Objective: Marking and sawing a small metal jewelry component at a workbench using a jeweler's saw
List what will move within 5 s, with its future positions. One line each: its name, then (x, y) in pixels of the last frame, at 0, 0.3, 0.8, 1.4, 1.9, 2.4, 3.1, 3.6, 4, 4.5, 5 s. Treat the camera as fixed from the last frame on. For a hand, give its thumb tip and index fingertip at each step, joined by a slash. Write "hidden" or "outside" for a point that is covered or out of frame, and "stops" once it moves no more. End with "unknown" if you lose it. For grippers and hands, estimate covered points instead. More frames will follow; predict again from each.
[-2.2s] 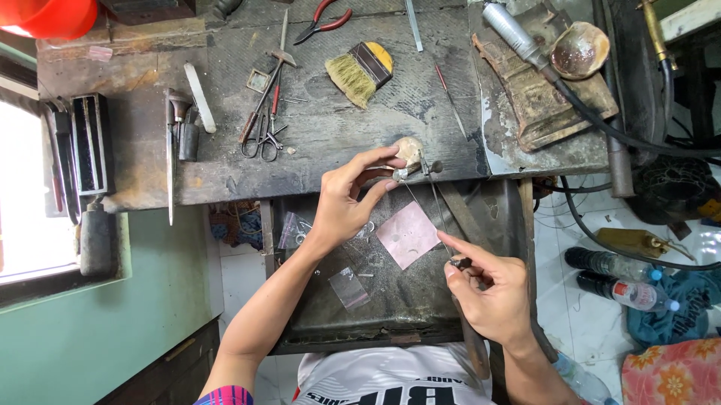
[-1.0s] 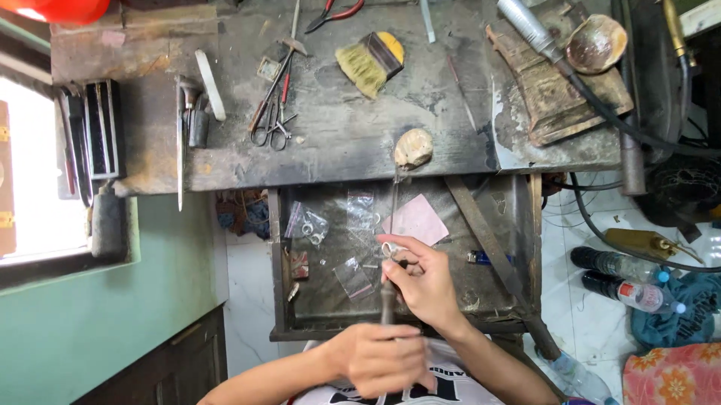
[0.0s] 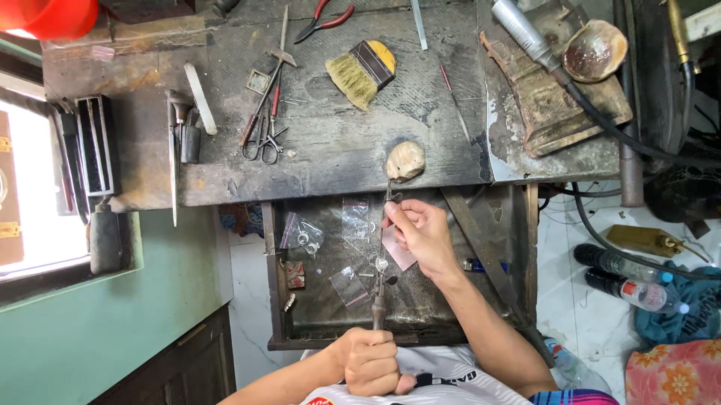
jeweler's saw with wooden handle: (383, 256) (386, 252) (386, 251) (385, 253) (388, 256) (484, 170) (445, 115) (447, 123) (447, 125) (441, 123) (433, 116)
small silver ring: (381, 264) (384, 262) (384, 263) (382, 263) (387, 262) (461, 194) (418, 137) (417, 138) (418, 138) (412, 134) (409, 134)
left hand: (414, 376)/(375, 381) (419, 375)/(381, 378) (419, 375)/(381, 377) (411, 368)/(374, 372) (423, 376)/(387, 374) (391, 197)/(392, 194) (413, 139)/(424, 125) (409, 137)/(428, 129) (410, 137)/(428, 128) (406, 130)/(411, 120) (409, 138)/(413, 123)
right hand: (386, 208)/(390, 217) (386, 205)/(395, 210) (405, 191)/(403, 213) (402, 194)/(397, 203) (418, 237)/(409, 267) (469, 246)/(452, 245) (432, 196)/(434, 154) (438, 201)/(442, 158) stops

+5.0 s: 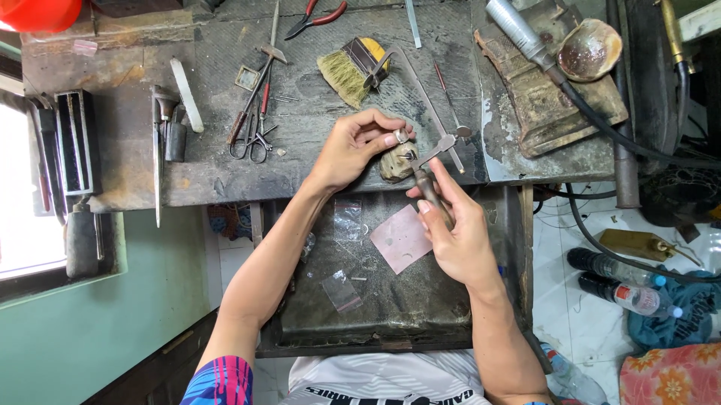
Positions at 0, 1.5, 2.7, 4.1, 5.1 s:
wide brush with yellow base: (354, 69) (330, 34) stops
right hand: (426, 208)/(433, 161) (428, 192)/(428, 170) (429, 195)/(428, 173) stops

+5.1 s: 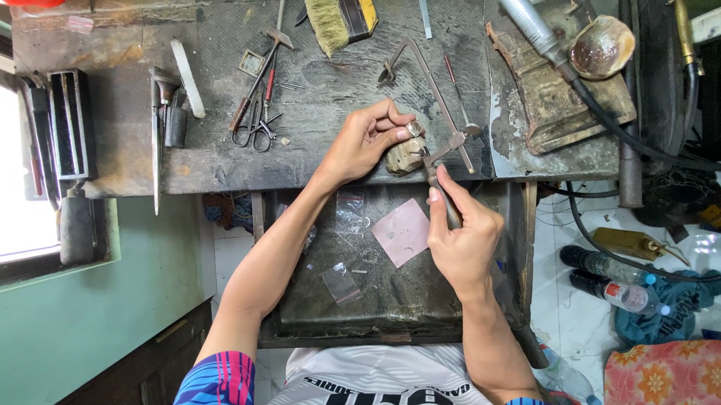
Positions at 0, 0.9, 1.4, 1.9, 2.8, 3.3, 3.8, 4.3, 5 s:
jeweler's saw with wooden handle: (437, 115) (440, 116) (439, 117) (444, 125) (441, 126) (441, 120) (443, 131) (438, 121) (440, 126)
right hand: (440, 190)/(437, 170) (438, 191)/(436, 173) (438, 192)/(437, 175) (440, 203)/(438, 186) (438, 202)/(437, 184) (438, 194)/(438, 175) (438, 204)/(439, 188) (434, 193)/(433, 174) (436, 201)/(436, 182)

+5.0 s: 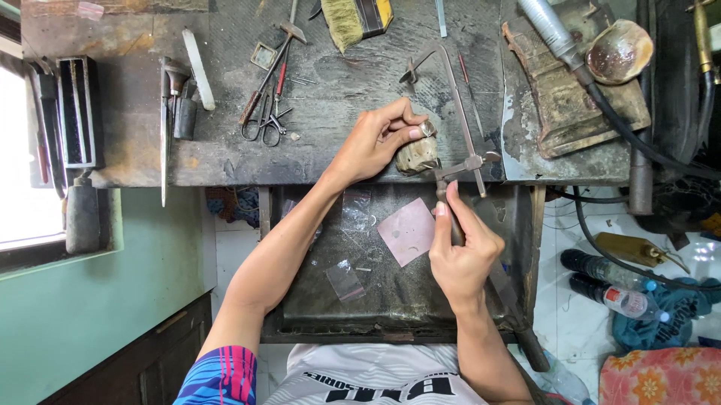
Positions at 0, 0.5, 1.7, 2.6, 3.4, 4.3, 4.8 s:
jeweler's saw with wooden handle: (455, 128) (451, 127) (452, 116) (454, 116) (454, 116) (439, 140) (439, 145)
left hand: (421, 129)/(415, 127) (422, 130)/(416, 127) (423, 129)/(439, 123) (421, 132)/(431, 113) (423, 131)/(427, 112) (423, 133)/(427, 118) (423, 132)/(426, 121)
right hand: (448, 203)/(448, 184) (445, 201)/(444, 184) (449, 192)/(452, 170) (449, 191)/(452, 169) (446, 193)/(450, 172) (438, 212)/(437, 191) (432, 216)/(434, 196)

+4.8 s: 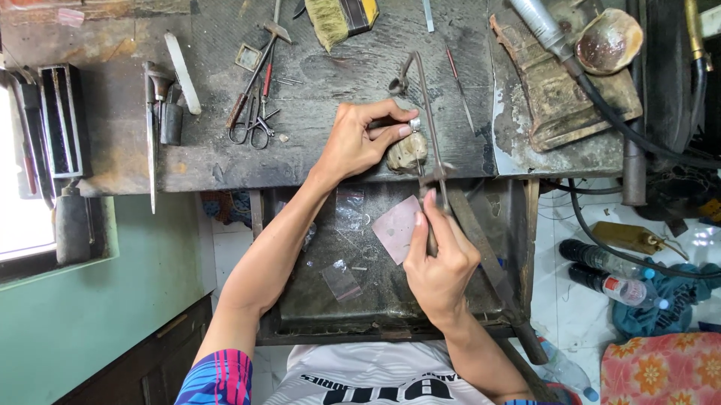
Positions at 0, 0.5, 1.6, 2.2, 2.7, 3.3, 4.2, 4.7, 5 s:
jeweler's saw with wooden handle: (427, 142) (425, 147) (421, 152) (421, 153) (421, 159) (423, 162) (451, 116) stops
left hand: (411, 129)/(414, 117) (413, 129)/(414, 118) (411, 129)/(412, 122) (411, 129)/(410, 126) (409, 130)/(409, 130) (412, 130)/(411, 127) (415, 129)/(433, 123) stops
right hand: (422, 214)/(424, 194) (426, 221)/(424, 203) (420, 223)/(420, 212) (422, 227)/(419, 213) (429, 229)/(424, 219) (428, 232)/(423, 221) (445, 194)/(447, 171) stops

